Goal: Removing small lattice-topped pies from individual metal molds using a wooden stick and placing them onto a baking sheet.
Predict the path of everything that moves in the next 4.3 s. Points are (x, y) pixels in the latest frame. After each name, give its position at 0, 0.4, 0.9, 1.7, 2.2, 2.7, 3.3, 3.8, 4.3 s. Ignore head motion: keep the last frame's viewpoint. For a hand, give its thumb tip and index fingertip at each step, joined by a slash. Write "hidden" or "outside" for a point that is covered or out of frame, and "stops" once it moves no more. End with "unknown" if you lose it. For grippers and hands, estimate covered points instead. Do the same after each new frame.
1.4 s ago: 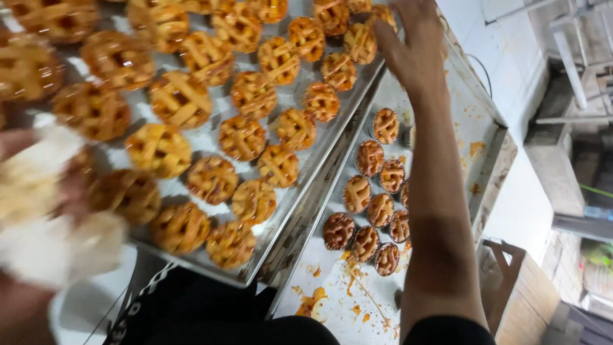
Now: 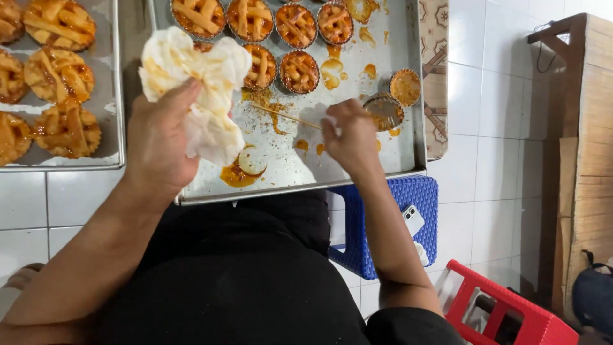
crumpled stained white tissue: (196, 86) (143, 78) (146, 79) (120, 79) (116, 80) (126, 84) (123, 75) (115, 83) (157, 82)
thin wooden stick: (287, 117) (287, 117) (287, 117) (287, 117) (287, 117) (287, 117) (287, 117) (325, 85) (282, 36)
empty fluted metal mold: (384, 113) (377, 116) (381, 106) (354, 88) (354, 88) (359, 80) (410, 65) stops
empty metal mold with orange residue: (405, 87) (405, 87) (405, 87) (403, 75) (402, 84) (404, 88) hidden hidden hidden
left hand: (209, 123)/(200, 82) (146, 72)/(155, 59) (136, 65)/(169, 57) (102, 61)/(146, 55) (104, 61)/(144, 56) (115, 65)/(152, 59) (118, 68)/(133, 68) (109, 69)/(130, 69) (160, 80)/(167, 74)
right hand: (328, 122)/(321, 117) (350, 119)/(364, 105) (374, 117)/(394, 92) (394, 67)/(409, 50) (393, 85)/(402, 75) (349, 89)/(354, 68) (350, 83)/(356, 80) (333, 101)/(328, 111) (290, 85)/(308, 65)

